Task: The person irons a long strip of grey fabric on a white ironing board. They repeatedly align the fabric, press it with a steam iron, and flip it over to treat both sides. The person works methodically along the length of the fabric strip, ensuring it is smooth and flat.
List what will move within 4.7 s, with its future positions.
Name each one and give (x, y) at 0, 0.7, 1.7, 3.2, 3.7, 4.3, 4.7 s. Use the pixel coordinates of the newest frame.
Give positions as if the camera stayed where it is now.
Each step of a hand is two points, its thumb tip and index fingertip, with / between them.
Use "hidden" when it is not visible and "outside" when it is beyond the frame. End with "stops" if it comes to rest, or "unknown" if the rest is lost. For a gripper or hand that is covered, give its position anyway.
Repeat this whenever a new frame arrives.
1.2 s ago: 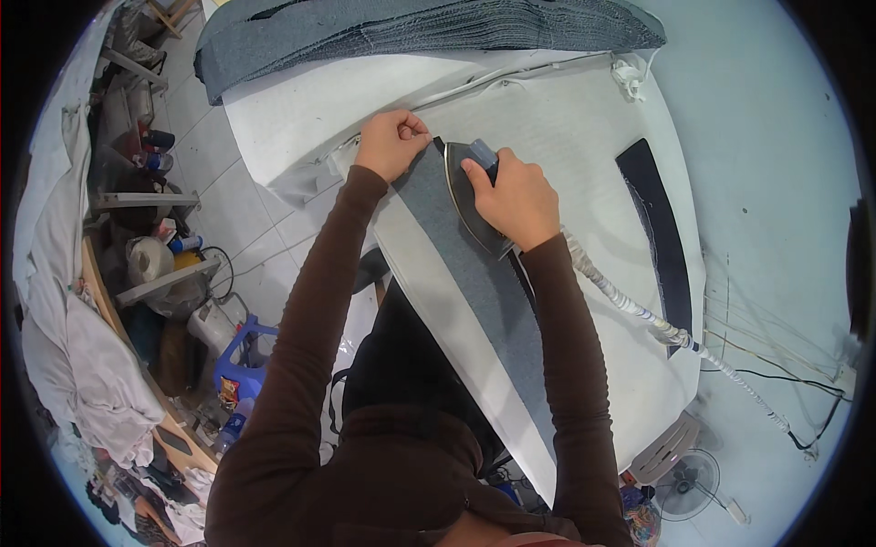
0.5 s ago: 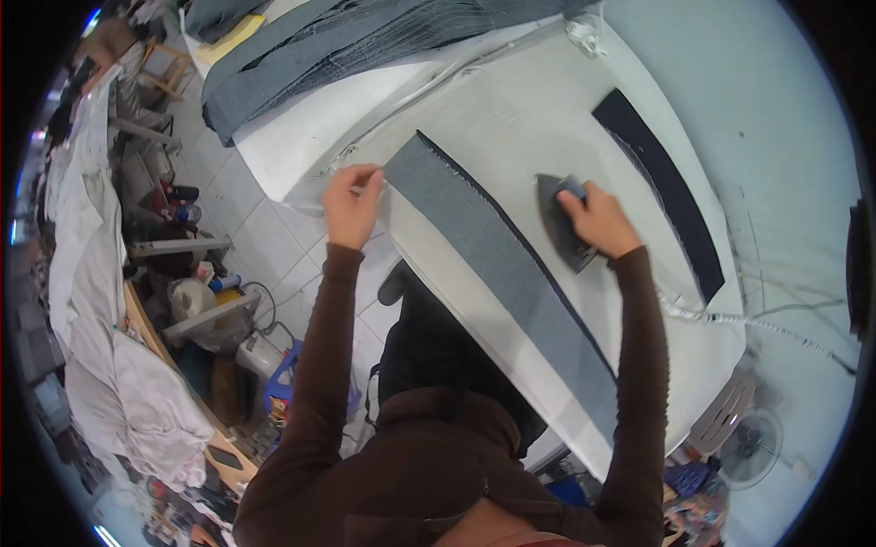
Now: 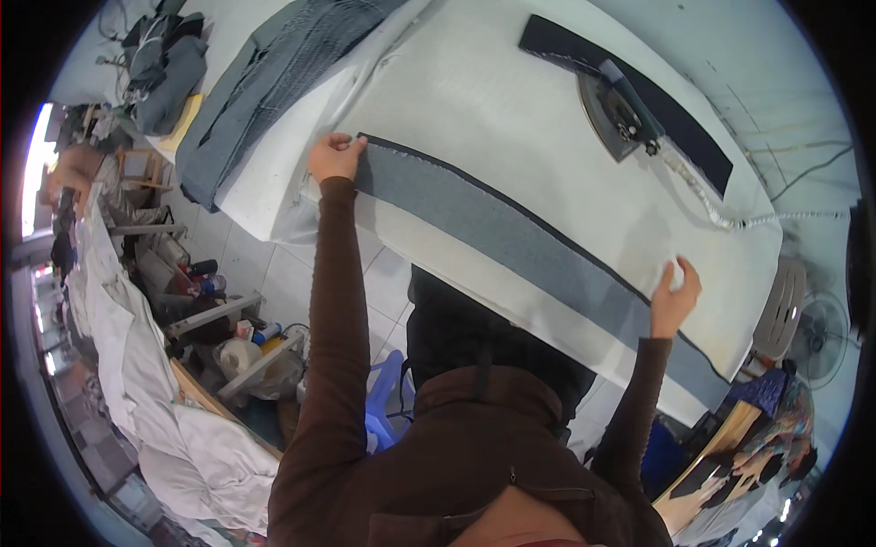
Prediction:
long grey and navy fabric strip: (537, 249) (550, 274) (595, 302) (609, 308) (606, 309) (662, 318) (720, 73)
left hand: (363, 141)/(347, 141) (328, 125)/(319, 130) (328, 111)/(316, 123) (715, 351)/(711, 347) (689, 373)/(701, 359) (500, 218)/(495, 204) outside
right hand: (673, 265)/(682, 258) (666, 426)/(665, 423) (724, 377)/(722, 382) (716, 350)/(714, 350) (707, 354)/(708, 350) (792, 403)/(789, 398) (849, 227)/(845, 227)

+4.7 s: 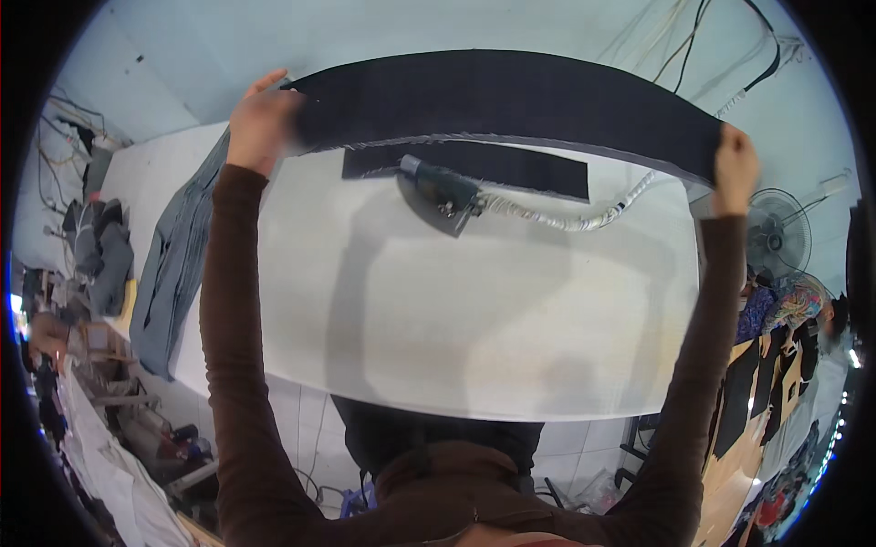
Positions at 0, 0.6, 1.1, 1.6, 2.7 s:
long grey and navy fabric strip: (504, 98) (468, 159) (473, 161) (470, 136) (452, 137)
stack of folded navy fabric strips: (472, 163) (472, 163) (471, 180) (468, 156) (450, 150)
left hand: (292, 95)/(292, 79) (344, 155)/(335, 154) (343, 161)/(332, 164) (336, 121)/(330, 122) (316, 311)/(299, 298)
right hand: (726, 122)/(724, 126) (579, 168)/(589, 172) (579, 175)/(591, 178) (581, 153)/(583, 157) (437, 184)/(436, 161)

